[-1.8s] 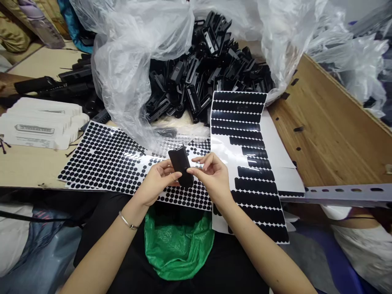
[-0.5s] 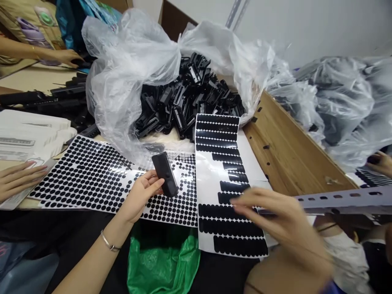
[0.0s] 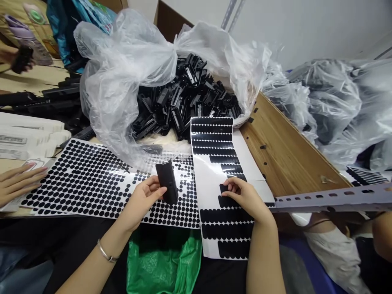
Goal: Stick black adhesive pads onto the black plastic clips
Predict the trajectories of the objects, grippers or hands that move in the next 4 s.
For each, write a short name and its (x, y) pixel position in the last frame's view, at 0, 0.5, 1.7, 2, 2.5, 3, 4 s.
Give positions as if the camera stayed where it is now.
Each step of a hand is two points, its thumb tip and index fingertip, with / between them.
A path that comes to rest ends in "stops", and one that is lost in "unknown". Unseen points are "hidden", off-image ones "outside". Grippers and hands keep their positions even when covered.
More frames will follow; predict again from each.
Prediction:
black plastic clip: (167, 182) (170, 185) (166, 181) (167, 179) (165, 178) (165, 182) (161, 177)
black oblong adhesive pad: hidden hidden (222, 190) (225, 190) (174, 184) (172, 188) (177, 182)
left hand: (169, 185)/(169, 183) (171, 186)/(172, 185) (169, 184)/(170, 181) (169, 180)/(168, 177) (168, 177)/(167, 174) (165, 180)/(170, 174) (160, 175)/(161, 170)
right hand: (221, 190)/(222, 186) (219, 189)/(217, 184) (220, 185)/(221, 188) (224, 182)/(226, 185) (173, 183)/(176, 183) (173, 191)/(175, 189) (177, 178)/(179, 184)

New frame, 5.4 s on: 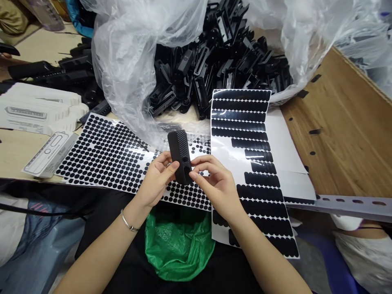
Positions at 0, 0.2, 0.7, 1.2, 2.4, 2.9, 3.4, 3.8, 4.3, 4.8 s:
black plastic clip: (180, 157) (180, 157) (180, 157) (180, 158) (173, 153) (179, 158) (178, 160) (180, 174) hidden hidden
left hand: (182, 159)/(182, 157) (182, 159)/(181, 158) (182, 160)/(181, 158) (182, 161)/(181, 159) (181, 162)/(177, 153) (185, 166)/(181, 159) (187, 167)/(182, 165) (191, 190)/(187, 172) (177, 134)/(178, 131) (167, 110)/(168, 96)
right hand: (190, 171)/(191, 176) (190, 171)/(191, 175) (190, 171)/(191, 176) (190, 172)/(193, 178) (185, 178)/(190, 171) (188, 171)/(180, 166) (183, 176)/(179, 164) (195, 164)/(191, 154) (196, 157)/(193, 156) (195, 151)/(192, 153)

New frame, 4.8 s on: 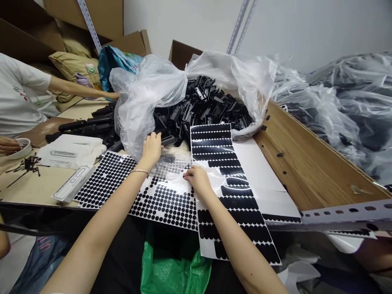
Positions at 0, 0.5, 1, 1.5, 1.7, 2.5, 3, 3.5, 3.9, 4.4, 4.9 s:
black plastic clip: (165, 141) (165, 178) (175, 177) (168, 180) (168, 181) (167, 181) (167, 182) (174, 189) (173, 192) stops
sheet of black oblong adhesive pads: (223, 185) (223, 185) (223, 185) (223, 185) (223, 185) (223, 185) (223, 185) (212, 182) (222, 187) (224, 187) (219, 187)
left hand: (161, 146)/(162, 137) (167, 180)/(162, 176) (173, 182)/(171, 171) (168, 179)/(167, 175) (169, 181)/(167, 178) (168, 181)/(165, 179) (167, 181)/(165, 180) (174, 184)/(173, 182) stops
right hand: (185, 177)/(182, 178) (186, 176)/(183, 179) (181, 176)/(182, 179) (173, 181)/(174, 186) (173, 181)/(173, 186) (171, 184)/(172, 186) (170, 183)/(178, 183) (186, 179)/(185, 172) (223, 185)/(219, 171) (231, 180)/(228, 171) (230, 175)/(230, 175)

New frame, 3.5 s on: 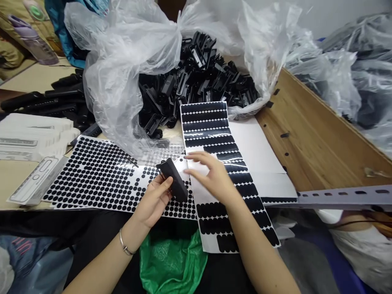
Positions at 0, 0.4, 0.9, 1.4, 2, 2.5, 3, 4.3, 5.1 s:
black plastic clip: (173, 180) (172, 183) (171, 183) (169, 183) (178, 187) (182, 195) (182, 192) (180, 188) (180, 188)
sheet of black oblong adhesive pads: (219, 170) (225, 172) (230, 174) (222, 176) stops
black oblong adhesive pad: hidden hidden hidden (240, 161) (245, 156) (191, 176) (190, 175) (181, 173) (181, 174)
left hand: (173, 175)/(171, 171) (172, 175)/(172, 170) (171, 175)/(172, 170) (170, 174)/(171, 170) (177, 180)/(181, 171) (183, 190)/(185, 175) (182, 184)/(183, 172) (178, 176)/(183, 171) (178, 177)/(184, 172)
right hand: (187, 168)/(185, 159) (225, 169)/(221, 155) (234, 164)/(231, 154) (234, 159)/(233, 159) (246, 154)/(245, 157) (193, 176)/(195, 160) (190, 175)/(192, 176) (183, 175)/(185, 179) (184, 175)/(186, 180)

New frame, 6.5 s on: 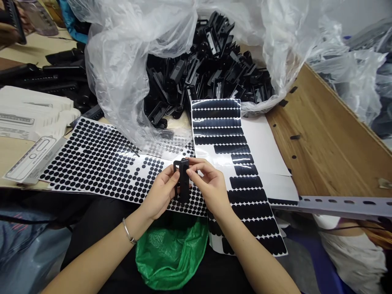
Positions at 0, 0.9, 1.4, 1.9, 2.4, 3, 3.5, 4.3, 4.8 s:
black plastic clip: (182, 180) (182, 180) (184, 179) (179, 171) (182, 183) (184, 185) (175, 191) (179, 194) hidden
sheet of black oblong adhesive pads: (228, 170) (228, 170) (228, 170) (228, 170) (228, 170) (228, 170) (225, 174) (248, 174) (254, 176)
left hand: (181, 169)/(186, 166) (183, 173)/(183, 179) (180, 169)/(184, 165) (172, 165)/(177, 160) (175, 166)/(186, 168) (180, 174)/(187, 168) (175, 166)/(183, 178) (193, 190)/(189, 188) (186, 236)/(191, 216)
right hand: (186, 169)/(188, 173) (188, 170)/(192, 178) (184, 175)/(185, 176) (178, 182)/(170, 169) (178, 182)/(184, 156) (178, 184)/(173, 166) (196, 166)/(189, 156) (232, 171)/(233, 149) (230, 157)/(236, 146)

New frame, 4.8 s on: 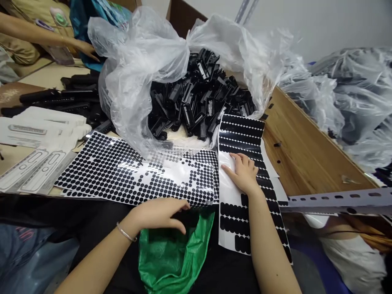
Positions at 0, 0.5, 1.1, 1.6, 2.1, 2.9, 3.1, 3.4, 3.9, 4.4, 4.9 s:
black plastic clip: hidden hidden (161, 135) (161, 134) (174, 166) (181, 171) (180, 172) (180, 171) (179, 169) (182, 171) (179, 175)
sheet of black oblong adhesive pads: (245, 180) (246, 177) (243, 169) stops
left hand: (188, 235)/(191, 217) (173, 146)/(173, 141) (158, 138)/(164, 137) (161, 137)/(164, 135) (164, 151)/(168, 155) (180, 171)/(176, 169) (180, 172)/(175, 170) (179, 173)/(175, 172) (180, 174)/(176, 170) (181, 177)/(177, 172) (177, 171)/(176, 166)
right hand: (223, 163)/(229, 154) (221, 158)/(224, 151) (223, 152)/(222, 147) (195, 170)/(191, 174) (196, 169)/(193, 173) (188, 168)/(188, 175) (188, 169)/(188, 175) (187, 170)/(187, 175) (186, 172)/(190, 176) (182, 179)/(182, 166) (237, 150)/(234, 144)

